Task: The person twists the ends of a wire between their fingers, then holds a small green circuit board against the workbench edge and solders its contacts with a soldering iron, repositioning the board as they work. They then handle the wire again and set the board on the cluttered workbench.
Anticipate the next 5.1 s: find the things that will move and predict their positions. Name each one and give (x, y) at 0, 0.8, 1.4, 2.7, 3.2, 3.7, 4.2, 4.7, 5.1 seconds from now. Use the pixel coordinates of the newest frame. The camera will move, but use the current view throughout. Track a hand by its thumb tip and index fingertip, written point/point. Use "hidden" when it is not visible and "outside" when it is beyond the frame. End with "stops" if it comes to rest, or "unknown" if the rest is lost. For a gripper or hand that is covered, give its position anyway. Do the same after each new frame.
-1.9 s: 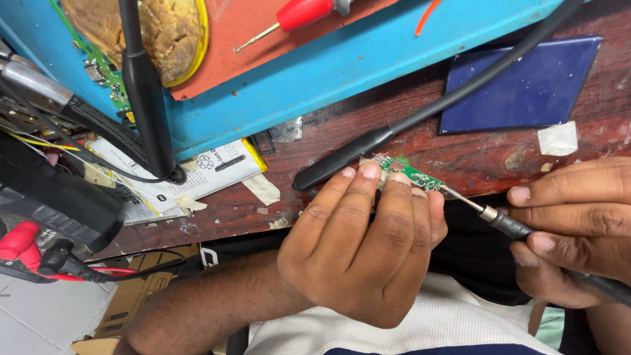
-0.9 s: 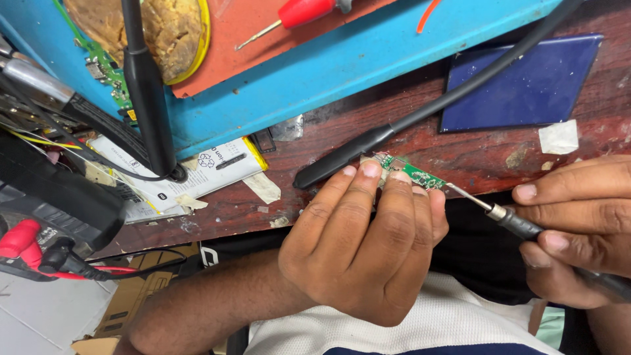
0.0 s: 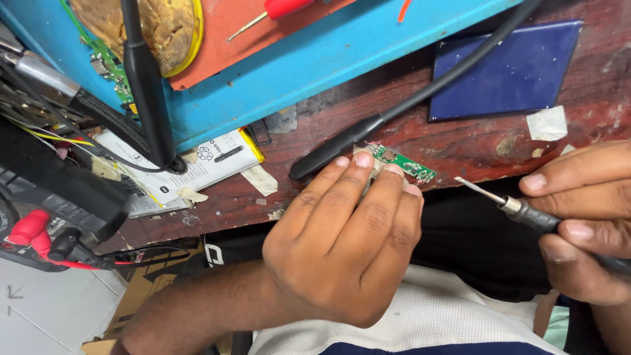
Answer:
left hand: (412, 188)/(402, 178) (407, 199)/(402, 175) (411, 200)/(405, 177) (418, 189)/(400, 172) (410, 190)/(399, 177) (408, 192)/(397, 177) (405, 192)/(398, 177) (409, 199)/(404, 182) (407, 199)/(422, 168)
right hand: (545, 231)/(570, 223) (556, 239)/(581, 223) (555, 234)/(578, 218) (550, 233)/(578, 225) (547, 235)/(577, 226) (551, 244)/(574, 231) (552, 244)/(572, 233) (547, 244)/(572, 236) (542, 244)/(573, 232)

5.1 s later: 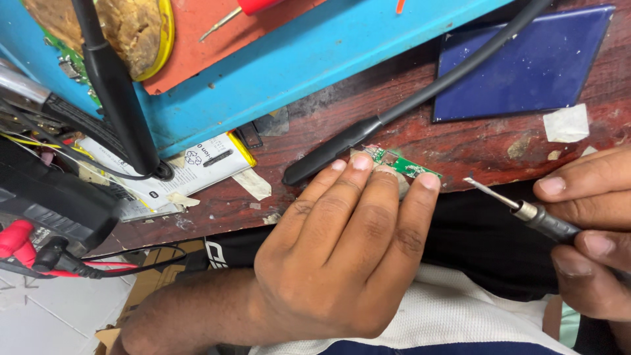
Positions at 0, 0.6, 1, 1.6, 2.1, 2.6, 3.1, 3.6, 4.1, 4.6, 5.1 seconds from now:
soldering iron: (551, 225) (551, 229) (553, 232) (530, 234) (519, 232) (517, 229) (526, 233) (538, 229) (544, 228) (556, 226) (542, 228)
left hand: (408, 199)/(425, 167) (416, 199)/(420, 176) (413, 204)/(415, 177) (410, 208)/(413, 178) (410, 200)/(406, 175) (407, 197)/(398, 177) (404, 192)/(394, 178) (405, 202)/(396, 179) (399, 197)/(395, 192) (415, 201)/(397, 185) (404, 195)/(409, 180)
right hand: (554, 243)/(590, 233) (558, 249)/(584, 238) (558, 247)/(584, 241) (528, 249)/(552, 246) (521, 241)/(540, 241) (520, 238)/(534, 238) (533, 245)/(550, 238) (543, 242)/(569, 242) (548, 241)/(576, 247) (565, 241)/(591, 247) (545, 244)/(573, 236)

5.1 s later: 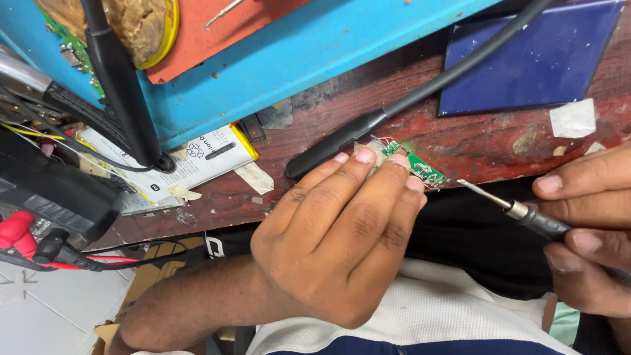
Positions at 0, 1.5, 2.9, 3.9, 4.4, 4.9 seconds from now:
soldering iron: (543, 224) (539, 228) (530, 232) (534, 236) (535, 232) (538, 229)
left hand: (407, 187)/(412, 171) (406, 193)/(423, 177) (387, 190)/(409, 176) (382, 187)/(407, 176) (399, 196)/(412, 180) (410, 191)/(401, 174)
right hand: (546, 240)/(575, 231) (539, 243)/(563, 238) (537, 245)/(560, 240) (540, 252)/(559, 249) (538, 247)/(554, 240) (539, 239)/(557, 233)

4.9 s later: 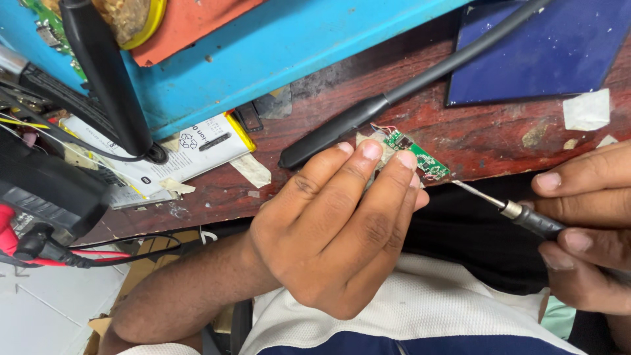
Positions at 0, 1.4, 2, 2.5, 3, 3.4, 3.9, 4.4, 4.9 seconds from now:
soldering iron: (537, 223) (539, 227) (537, 229) (537, 228) (533, 226) (574, 203) (518, 209) (513, 201) (506, 199)
left hand: (412, 184)/(403, 166) (401, 195)/(428, 169) (401, 184)/(414, 170) (400, 188)/(424, 168) (404, 192)/(428, 168) (407, 191)/(430, 171) (412, 198)/(434, 172) (415, 193)/(435, 173) (423, 184)/(434, 173)
right hand: (539, 233)/(557, 227) (545, 238)/(569, 234) (540, 243)/(568, 240) (539, 246)/(563, 240) (538, 244)/(556, 236) (531, 223)/(543, 218) (490, 220)/(500, 217) (491, 224)/(495, 214) (478, 219)/(465, 179)

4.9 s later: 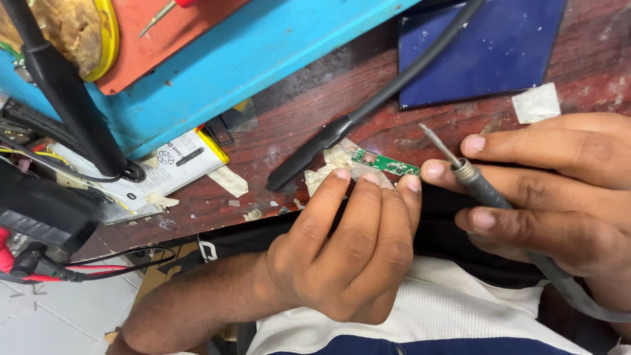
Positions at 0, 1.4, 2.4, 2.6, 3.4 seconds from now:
small green circuit board: (385, 163) (392, 166) (391, 165) (391, 165) (398, 158)
soldering iron: (485, 193) (482, 216) (489, 216) (490, 212) outside
left hand: (397, 185)/(407, 174) (394, 186)/(402, 175) (395, 186)/(402, 175) (388, 186)/(401, 175) (399, 160)/(347, 197)
right hand: (462, 214)/(442, 176) (476, 247)/(501, 234) (482, 251)/(509, 233) (475, 242)/(512, 228) outside

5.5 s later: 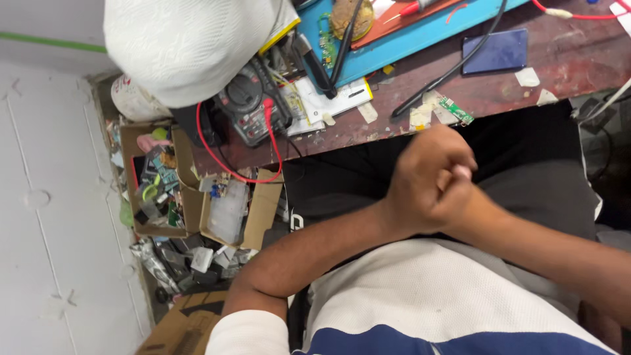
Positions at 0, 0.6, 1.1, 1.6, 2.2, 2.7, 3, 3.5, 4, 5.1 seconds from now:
small green circuit board: (456, 110) (456, 110) (456, 110) (456, 110) (456, 110) (456, 110) (456, 110) (475, 100) (477, 100) (478, 93)
black earbud with looped wire: hidden hidden outside (299, 81) (396, 157) (396, 167) (397, 168) (403, 166) (408, 162) hidden
black earbud with short wire: hidden hidden hidden (424, 185) (410, 168) (406, 175) (407, 172) (415, 169) (418, 167) (426, 173)
right hand: (403, 212)/(411, 204) (398, 196)/(404, 198) (404, 196)/(403, 195) (429, 190)/(418, 173) (415, 183)/(411, 150) (406, 190)/(404, 162) (408, 186)/(410, 159) (489, 105)/(489, 95) (501, 104)/(494, 102) (423, 175)/(426, 159)

